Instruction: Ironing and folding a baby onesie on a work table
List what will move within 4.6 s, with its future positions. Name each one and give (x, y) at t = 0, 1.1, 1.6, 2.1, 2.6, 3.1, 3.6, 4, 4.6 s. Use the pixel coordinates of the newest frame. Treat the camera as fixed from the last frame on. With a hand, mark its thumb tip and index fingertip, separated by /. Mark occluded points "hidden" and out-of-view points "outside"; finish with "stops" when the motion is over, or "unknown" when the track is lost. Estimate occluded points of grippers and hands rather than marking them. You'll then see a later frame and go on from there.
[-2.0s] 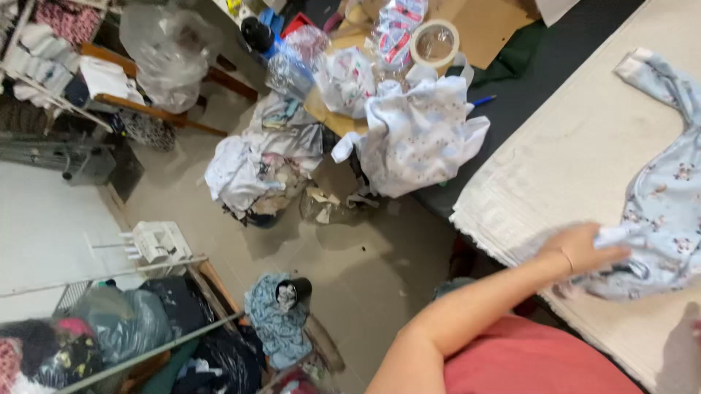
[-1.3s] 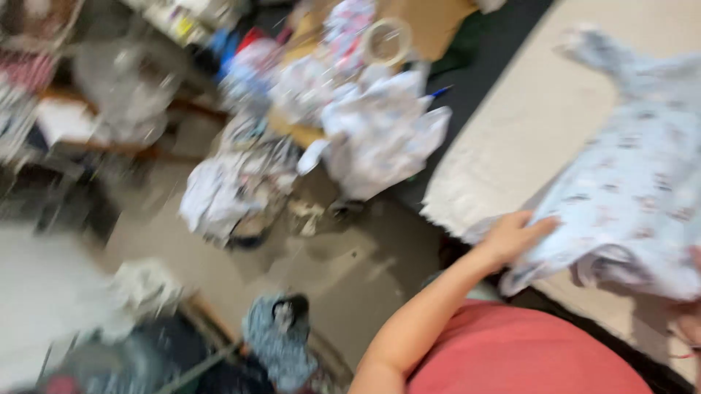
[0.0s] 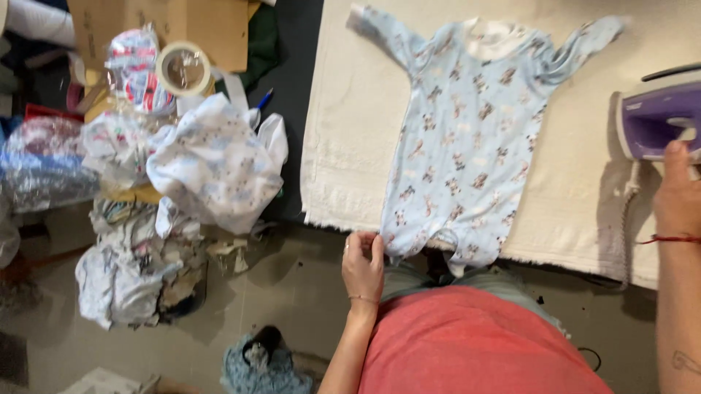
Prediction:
light blue animal-print baby onesie: (469, 142) (460, 131) (463, 144) (468, 138) (465, 139) (492, 99) (489, 103) (478, 115) (456, 135)
purple and white clothes iron: (664, 123) (467, 171) (448, 204) (447, 192) (468, 128) (460, 81) (462, 60) (487, 106) (523, 126)
left hand: (378, 238)/(375, 241) (374, 250)/(376, 256) (373, 248)/(376, 255) (376, 248)/(377, 251) (388, 185)/(383, 193) outside outside outside outside
right hand: (680, 145)/(676, 159) (470, 184)/(479, 163) (455, 218)/(466, 189) (437, 203)/(442, 172) (458, 117)/(470, 123) (456, 76)/(454, 93) (452, 47)/(455, 78) (482, 104)/(485, 124) (523, 122)/(517, 141)

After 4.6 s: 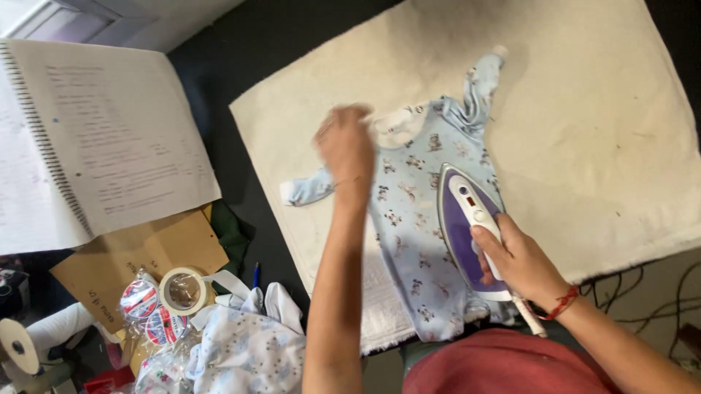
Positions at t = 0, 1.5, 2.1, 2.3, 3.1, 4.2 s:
light blue animal-print baby onesie: (427, 208) (427, 208) (434, 201) (432, 223) (407, 268) (397, 263)
purple and white clothes iron: (476, 230) (482, 189) (487, 256) (447, 233) (417, 229) (409, 218)
left hand: (360, 139)/(368, 119) (375, 342)/(371, 333) (431, 361)/(426, 366) (429, 362)/(436, 367) (301, 254)/(298, 246) (296, 223)/(290, 223)
right hand: (474, 230)/(481, 243) (470, 180)/(477, 173) (483, 272)/(482, 252) (424, 244)/(446, 237) (393, 224)/(410, 219) (392, 211)/(417, 223)

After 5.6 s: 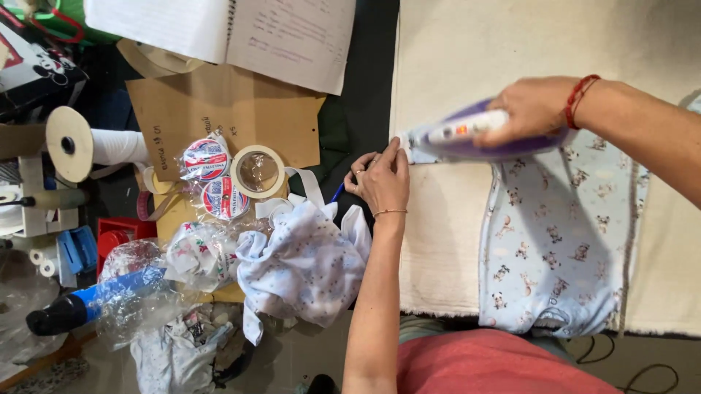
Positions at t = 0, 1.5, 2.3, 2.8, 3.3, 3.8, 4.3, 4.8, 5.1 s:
light blue animal-print baby onesie: (553, 213) (676, 226) (617, 199) (646, 185) (610, 183) (617, 203) (691, 212) (616, 214) (623, 218)
purple and white clothes iron: (493, 131) outside (621, 238) (621, 238) (621, 238) (621, 238) (621, 238) (642, 239) outside
left hand: (399, 151)/(402, 143) outside (683, 109)/(673, 102) (675, 104)/(668, 97) outside outside outside (674, 106)/(660, 106) (669, 116)/(645, 104)
right hand: (473, 141)/(491, 131) outside outside outside outside outside outside (697, 255)/outside outside

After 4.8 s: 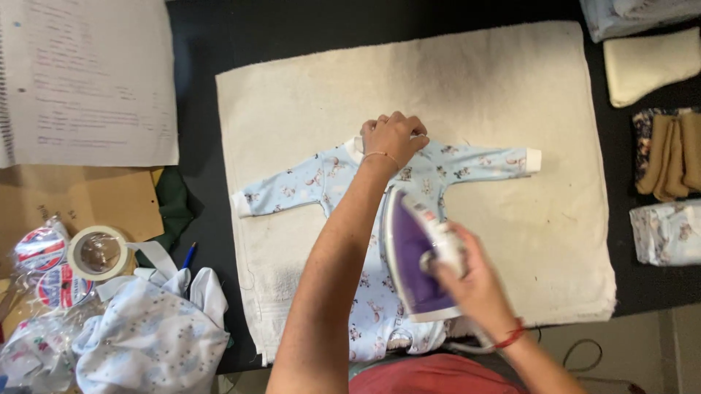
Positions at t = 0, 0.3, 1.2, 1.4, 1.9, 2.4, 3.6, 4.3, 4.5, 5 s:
light blue animal-print baby onesie: (378, 241) (404, 239) (404, 232) (404, 231) (381, 235) (387, 234) (388, 240) stops
purple and white clothes iron: (425, 254) (478, 202) (494, 197) (495, 172) (559, 235) (538, 253) stops
left hand: (426, 140)/(422, 140) (436, 145)/(420, 138) (422, 131)/(419, 132) (414, 135)/(416, 134) (309, 236)/(294, 221) (387, 358)/(374, 340) (382, 340)/(382, 339) (385, 333)/(381, 335) stops
right hand: (432, 268)/(448, 225) (485, 210)/(504, 170) (500, 192)/(501, 157) (500, 171)/(505, 139) (561, 237)/(572, 222) (393, 336)/(393, 329) (394, 333)/(394, 323) (397, 316)/(399, 320) (398, 315)/(398, 319) (392, 325)/(390, 319)

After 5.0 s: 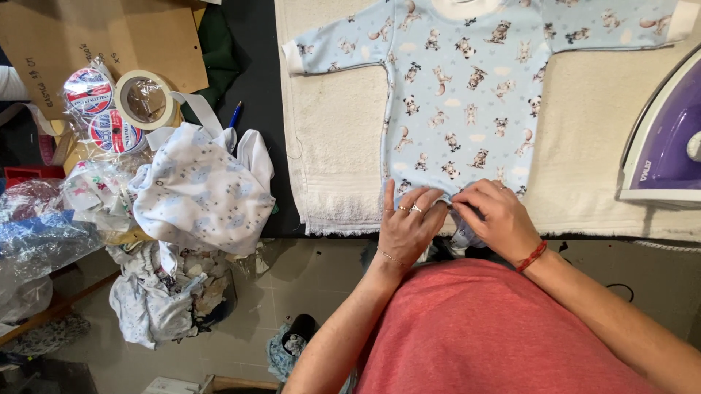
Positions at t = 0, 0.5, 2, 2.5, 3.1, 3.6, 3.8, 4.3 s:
light blue animal-print baby onesie: (462, 109) (460, 107) (452, 116) (453, 146) (430, 63) (440, 61) (435, 57) (407, 60)
left hand: (444, 206)/(443, 207) (435, 211)/(435, 212) (413, 230)/(410, 230) (417, 259)/(412, 252) (311, 170)/(282, 158) (341, 160)/(319, 164) (329, 167)/(315, 173) (280, 185)/(288, 188)
right hand: (455, 206)/(453, 200) (445, 214)/(450, 214) (439, 217)/(447, 218) (392, 126)/(368, 127) (459, 32)/outside (479, 107)/(467, 96) (419, 135)/(410, 99) (428, 130)/(426, 128)

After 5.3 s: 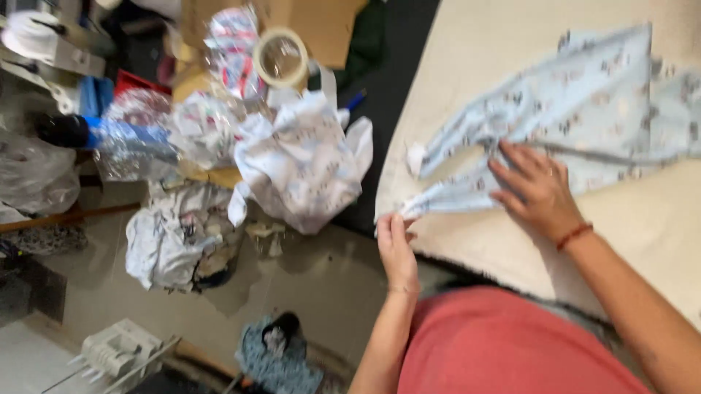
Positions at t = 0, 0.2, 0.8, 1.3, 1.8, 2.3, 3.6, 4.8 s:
light blue animal-print baby onesie: (570, 115) (565, 112) (572, 108) (566, 109) (568, 111) (560, 111) (542, 121) (552, 117)
purple and white clothes iron: outside outside outside outside outside outside (424, 224) (483, 205)
left hand: (395, 213)/(401, 214) (392, 203)/(397, 204) (420, 208)/(405, 198) (412, 198)/(404, 201) (425, 206)/(418, 213) (408, 211)/(399, 232) (372, 228)/(374, 210) (387, 220)/(380, 217)
right hand: (494, 188)/(490, 160) (486, 183)/(484, 156) (487, 182)/(486, 149) (485, 184)/(485, 151) (486, 184)/(484, 152) (515, 191)/(511, 156) (464, 236)/(440, 201) (500, 219)/(476, 186)

